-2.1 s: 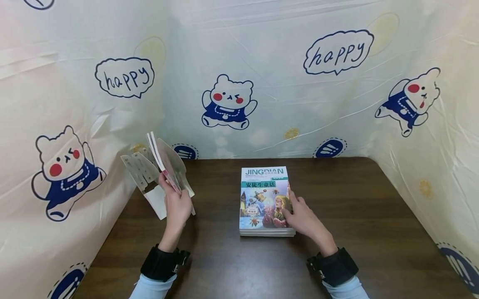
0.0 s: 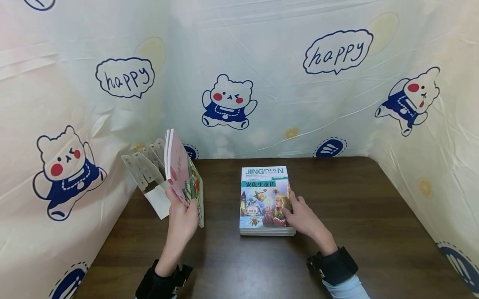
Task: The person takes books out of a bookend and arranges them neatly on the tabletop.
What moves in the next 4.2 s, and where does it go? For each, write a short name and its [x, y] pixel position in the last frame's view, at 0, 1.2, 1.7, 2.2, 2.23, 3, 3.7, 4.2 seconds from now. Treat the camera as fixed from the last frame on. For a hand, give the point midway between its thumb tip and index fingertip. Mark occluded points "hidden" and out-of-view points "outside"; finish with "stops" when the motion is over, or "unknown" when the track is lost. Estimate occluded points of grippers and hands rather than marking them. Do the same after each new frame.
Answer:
pink illustrated books: [184, 174] [196, 172] [202, 170] [207, 169] [207, 169] [217, 170] [226, 174] [232, 174]
left hand: [179, 190] [190, 183] [194, 180] [198, 177] [198, 176] [204, 175] [209, 176] [213, 176]
right hand: [280, 200] [280, 200] [280, 200] [280, 200] [280, 200] [275, 193] [263, 184] [256, 178]

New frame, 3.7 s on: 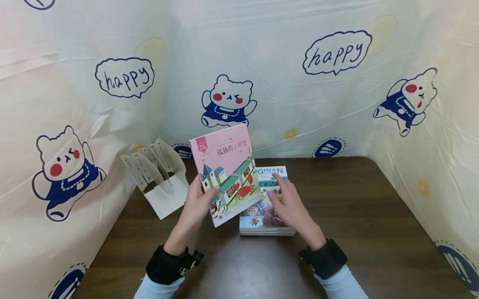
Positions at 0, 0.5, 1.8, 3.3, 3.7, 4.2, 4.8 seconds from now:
pink illustrated books: [226, 174] [232, 174] [242, 176] [262, 187] [265, 190] [266, 192] [266, 194]
left hand: [209, 176] [214, 176] [211, 172] [233, 184] [237, 186] stops
right hand: [263, 184] [256, 178] [256, 180] [274, 188] [276, 190] [277, 193] [278, 195]

